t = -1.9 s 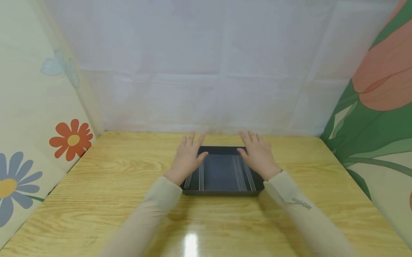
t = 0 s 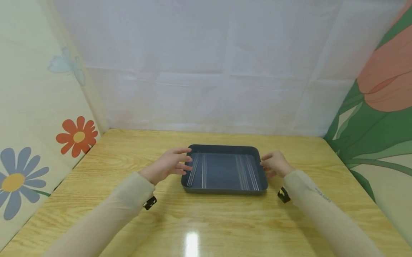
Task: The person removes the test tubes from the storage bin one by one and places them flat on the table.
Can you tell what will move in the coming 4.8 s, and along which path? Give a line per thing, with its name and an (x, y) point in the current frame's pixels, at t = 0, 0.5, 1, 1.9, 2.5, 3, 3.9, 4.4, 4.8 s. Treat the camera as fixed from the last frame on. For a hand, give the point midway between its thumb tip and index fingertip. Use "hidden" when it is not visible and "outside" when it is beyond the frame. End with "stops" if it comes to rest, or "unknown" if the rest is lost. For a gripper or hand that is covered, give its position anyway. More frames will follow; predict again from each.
left hand: (183, 154) (189, 156) (198, 156) (214, 159) (224, 159) (229, 160) (227, 165) (228, 168) (227, 171)

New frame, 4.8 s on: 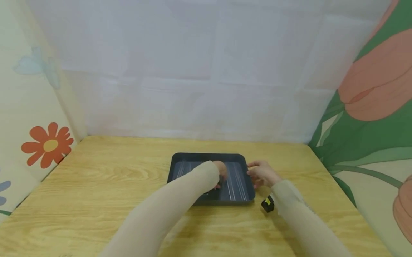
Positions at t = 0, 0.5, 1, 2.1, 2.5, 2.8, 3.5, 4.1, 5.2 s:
clear test tube: (229, 183) (227, 182) (221, 179) (219, 176) (214, 177) (208, 176) (193, 174) (179, 174) (155, 169)
left hand: (215, 180) (218, 177) (215, 175) (216, 163) (211, 164) (205, 160) (190, 158) (175, 159) (153, 158)

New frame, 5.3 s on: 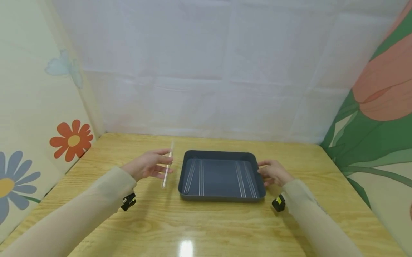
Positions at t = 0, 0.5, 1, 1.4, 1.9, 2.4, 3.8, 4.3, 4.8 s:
clear test tube: (168, 164) (164, 166) (162, 168) (163, 169) stops
left hand: (165, 154) (162, 157) (159, 160) (160, 161) (161, 164) (160, 166) (155, 162) (156, 161) (168, 164)

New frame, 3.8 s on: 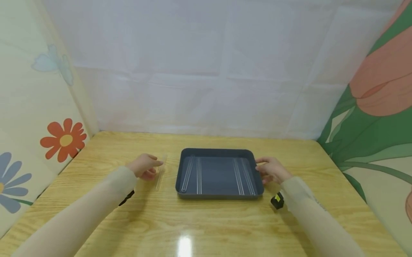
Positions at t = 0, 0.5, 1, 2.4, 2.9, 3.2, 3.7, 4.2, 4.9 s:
left hand: (152, 161) (152, 160) (164, 163) (187, 165) (194, 164) (196, 161) (203, 158) (212, 162) (222, 163)

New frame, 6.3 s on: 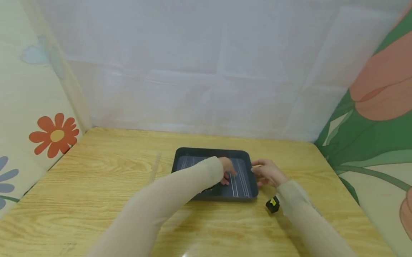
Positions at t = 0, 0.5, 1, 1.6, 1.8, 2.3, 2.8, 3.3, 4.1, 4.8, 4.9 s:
clear test tube: (233, 179) (232, 179) (231, 178) (227, 170) (226, 168) (223, 166) (217, 164) (212, 163) (192, 165) (178, 163) (176, 163)
left hand: (227, 173) (226, 174) (224, 174) (222, 161) (221, 157) (218, 156) (210, 152) (205, 151) (186, 150) (171, 150) (170, 150)

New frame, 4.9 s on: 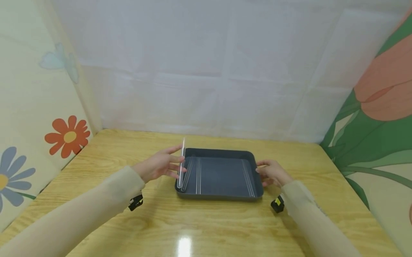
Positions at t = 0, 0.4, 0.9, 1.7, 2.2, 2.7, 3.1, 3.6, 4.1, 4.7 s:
clear test tube: (182, 163) (173, 164) (164, 165) (153, 164) (148, 165) (147, 167) (148, 166) (150, 168) stops
left hand: (176, 151) (168, 153) (159, 153) (149, 151) (145, 154) (143, 156) (144, 155) (146, 158) (146, 161) (144, 163)

